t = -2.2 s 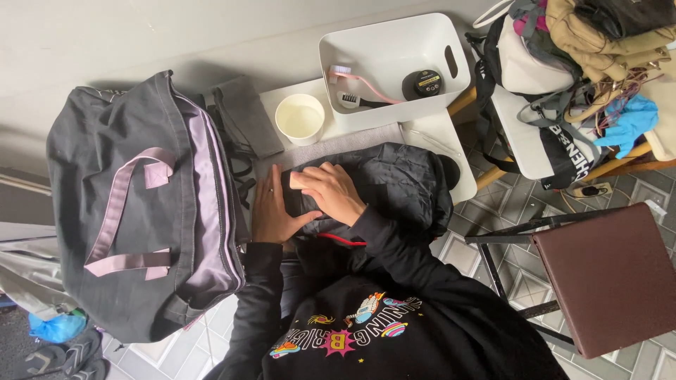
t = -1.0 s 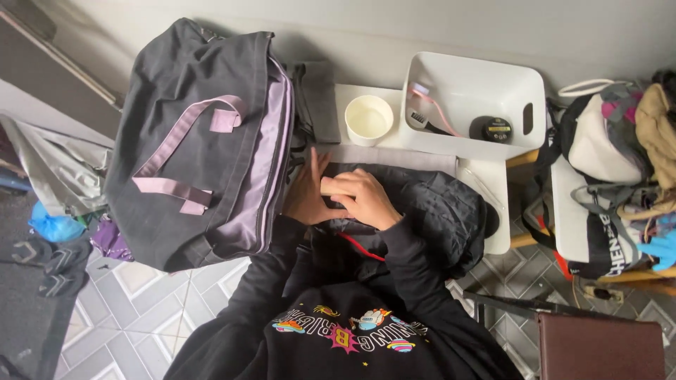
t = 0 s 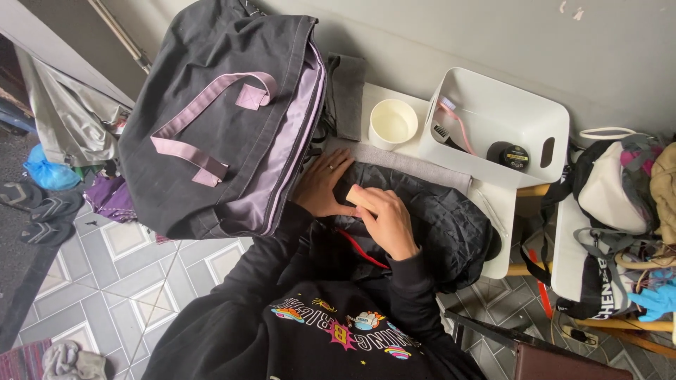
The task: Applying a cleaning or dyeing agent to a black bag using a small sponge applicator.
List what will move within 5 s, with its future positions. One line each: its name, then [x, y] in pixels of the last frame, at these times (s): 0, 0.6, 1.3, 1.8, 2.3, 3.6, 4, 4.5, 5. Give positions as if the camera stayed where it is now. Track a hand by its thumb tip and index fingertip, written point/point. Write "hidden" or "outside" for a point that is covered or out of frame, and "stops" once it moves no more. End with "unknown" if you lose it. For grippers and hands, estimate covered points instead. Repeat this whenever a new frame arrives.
small wooden brush: [361, 198] [356, 170] [359, 181] [364, 199] [375, 177] [385, 188] [389, 199] [392, 179] [392, 196]
right hand: [360, 209]/[353, 187] [354, 176]/[353, 160] [357, 190]/[353, 172] [362, 208]/[357, 189] [370, 186]/[369, 166] [380, 196]/[380, 176] [385, 206]/[383, 188] [388, 188]/[390, 168] [387, 206]/[387, 186]

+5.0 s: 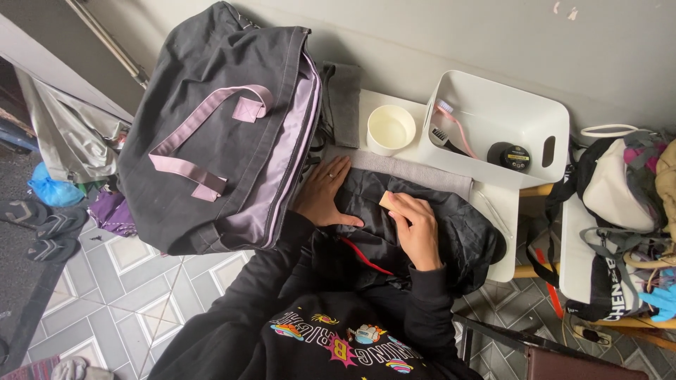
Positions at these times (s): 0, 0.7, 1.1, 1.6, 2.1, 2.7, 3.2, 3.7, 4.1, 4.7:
small wooden brush: [393, 204] [401, 210] [400, 187] [389, 186] [364, 179] [365, 182] [366, 185] [363, 187] [359, 189] [353, 178]
left hand: [360, 227]/[350, 163] [362, 226]/[351, 163] [361, 227]/[351, 162] [362, 226]/[351, 163] [361, 226]/[351, 162] [360, 226]/[348, 161] [360, 223]/[347, 162] [357, 215]/[341, 169] [356, 215]/[337, 165] [355, 214]/[335, 165]
right hand: [388, 213]/[388, 193] [397, 221]/[399, 200] [396, 195]/[398, 177] [384, 196]/[386, 177] [361, 187]/[358, 169] [358, 190]/[362, 171] [359, 190]/[370, 171] [357, 194]/[364, 178] [355, 197]/[357, 181] [351, 187]/[351, 169]

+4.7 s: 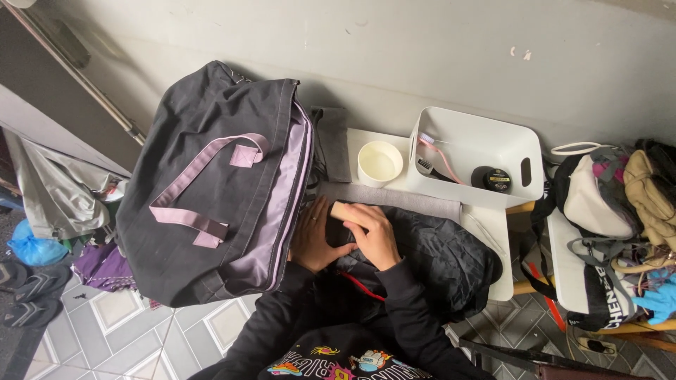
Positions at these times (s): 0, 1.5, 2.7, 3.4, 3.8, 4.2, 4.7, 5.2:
small wooden brush: [348, 213] [362, 220] [351, 228] [347, 226] [347, 230] [348, 232] [358, 223] [350, 231]
right hand: [346, 223]/[345, 205] [358, 229]/[361, 212] [349, 236]/[347, 221] [348, 237]/[346, 223] [345, 241]/[346, 226] [347, 243]/[347, 227] [356, 233]/[358, 218] [349, 240]/[347, 224]

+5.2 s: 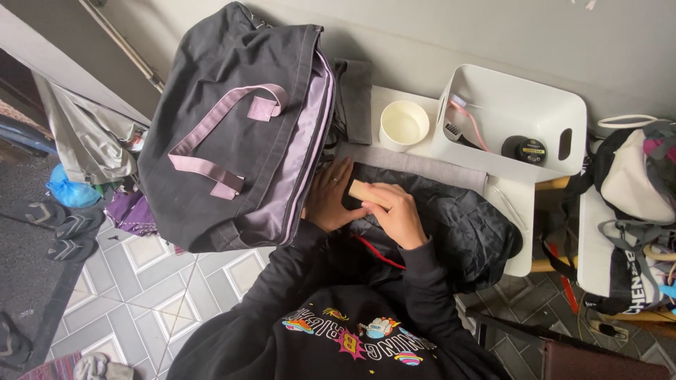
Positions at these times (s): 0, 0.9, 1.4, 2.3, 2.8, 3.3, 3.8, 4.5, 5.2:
small wooden brush: [367, 193] [375, 198] [380, 198] [372, 195] [366, 184] [423, 197] [431, 202] [484, 213] [513, 228]
left hand: [367, 211]/[352, 163] [370, 214]/[352, 163] [372, 214]/[353, 163] [368, 212]/[352, 163] [368, 211]/[351, 162] [373, 214]/[353, 162] [400, 202]/[402, 177] [404, 207]/[400, 176] [442, 221]/[445, 190]
right hand: [365, 202]/[363, 186] [371, 209]/[374, 191] [376, 209]/[381, 193] [367, 206]/[372, 186] [362, 194]/[367, 174] [414, 204]/[425, 189] [422, 206]/[426, 191] [474, 216]/[484, 205] [504, 227]/[522, 219]

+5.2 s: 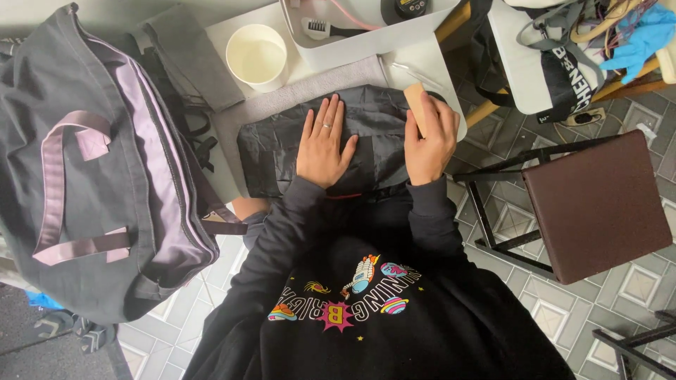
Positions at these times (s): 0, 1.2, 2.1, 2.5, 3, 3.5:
black bag with red zipper: [357, 150] [353, 158] [345, 159] [351, 169] [357, 205] [342, 223]
small wooden brush: [419, 108] [452, 128] [445, 131] [449, 137] [493, 163] [528, 146]
left hand: [358, 136]/[343, 102] [384, 107]/[376, 93] [282, 134]/[267, 134] [280, 163]/[289, 159] [273, 217]/[268, 213] [235, 225]/[222, 209]
right hand: [412, 110]/[422, 93] [426, 128]/[448, 136] [420, 134]/[434, 125] [435, 137]/[439, 133] [467, 154]/[478, 157] [486, 137]/[507, 138]

